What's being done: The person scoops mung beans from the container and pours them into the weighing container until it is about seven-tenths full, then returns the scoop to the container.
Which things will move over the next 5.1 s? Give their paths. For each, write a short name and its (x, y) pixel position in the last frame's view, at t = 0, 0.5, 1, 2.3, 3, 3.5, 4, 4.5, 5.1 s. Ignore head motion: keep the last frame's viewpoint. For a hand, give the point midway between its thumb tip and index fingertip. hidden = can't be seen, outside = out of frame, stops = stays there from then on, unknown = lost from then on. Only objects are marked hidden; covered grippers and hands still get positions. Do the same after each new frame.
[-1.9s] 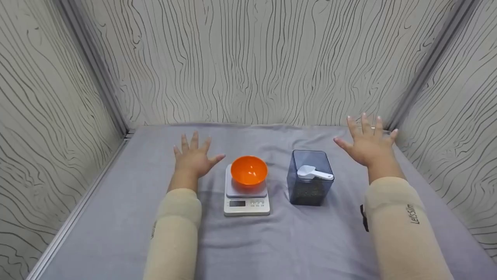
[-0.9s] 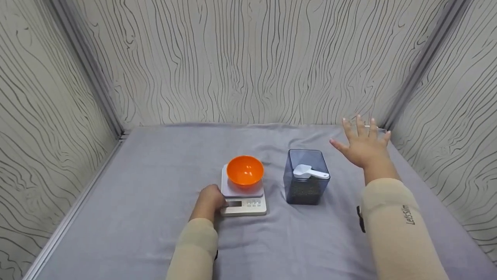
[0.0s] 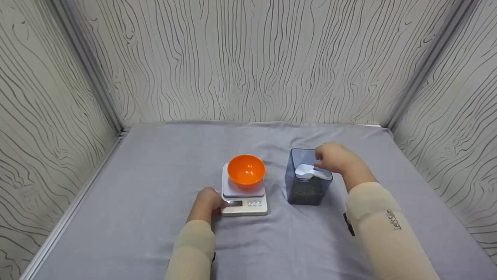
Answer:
white plastic scoop: (308, 171) (305, 170) (309, 169) (305, 177) (308, 170) (311, 168) (316, 166) (317, 162) (315, 158)
right hand: (323, 169) (320, 179) (325, 167) (319, 180) (326, 176) (331, 175) (338, 174) (337, 176) (335, 171)

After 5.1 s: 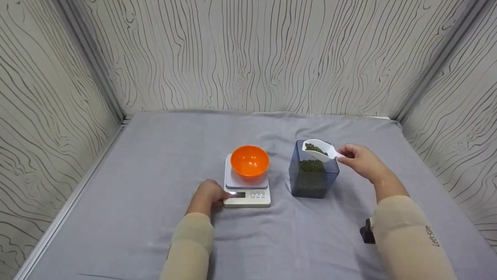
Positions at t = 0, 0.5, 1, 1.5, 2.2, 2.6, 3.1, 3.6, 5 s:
white plastic scoop: (322, 151) (288, 142) (274, 151) (267, 153) (263, 152) (288, 143) (319, 145) (325, 158) (313, 166)
right hand: (342, 164) (310, 154) (295, 159) (286, 157) (283, 157) (310, 153) (341, 152) (339, 154) (330, 167)

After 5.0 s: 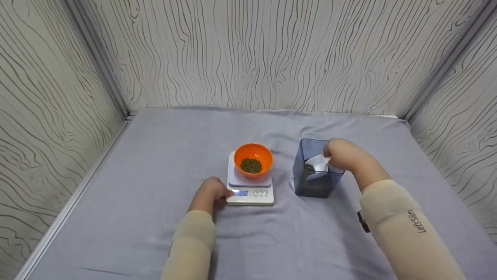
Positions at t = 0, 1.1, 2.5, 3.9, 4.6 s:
white plastic scoop: (318, 165) (326, 162) (313, 144) (264, 152) (293, 139)
right hand: (335, 167) (347, 171) (334, 156) (284, 155) (315, 148)

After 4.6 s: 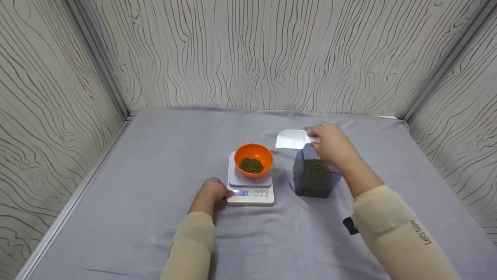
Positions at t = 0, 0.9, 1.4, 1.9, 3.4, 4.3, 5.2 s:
white plastic scoop: (294, 139) (322, 153) (320, 164) (316, 168) (319, 164) (327, 159) (327, 151)
right hand: (315, 148) (345, 155) (338, 160) (333, 168) (339, 169) (350, 168) (348, 163)

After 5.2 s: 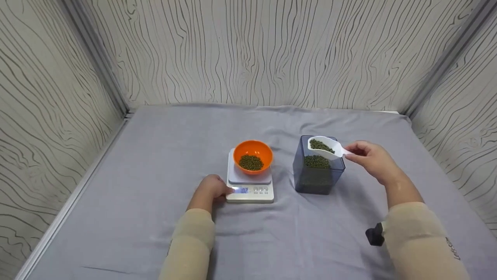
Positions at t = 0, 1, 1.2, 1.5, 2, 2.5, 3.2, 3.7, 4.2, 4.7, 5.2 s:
white plastic scoop: (327, 148) (281, 146) (276, 149) (273, 149) (265, 147) (270, 142) (313, 137) (331, 152) (325, 162) (319, 166) (319, 164)
right hand: (348, 159) (303, 154) (297, 156) (293, 155) (285, 149) (291, 149) (335, 143) (351, 154) (339, 158) (333, 163) (336, 165)

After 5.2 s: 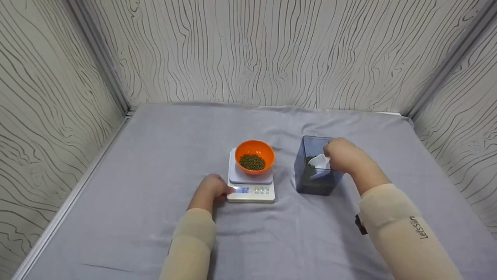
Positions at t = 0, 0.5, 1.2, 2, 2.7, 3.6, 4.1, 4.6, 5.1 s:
white plastic scoop: (321, 165) (318, 164) (323, 161) (330, 158) (328, 150) (278, 143) (270, 142) (266, 144) (279, 136)
right hand: (338, 166) (335, 167) (343, 167) (352, 168) (349, 161) (299, 150) (291, 145) (286, 147) (302, 144)

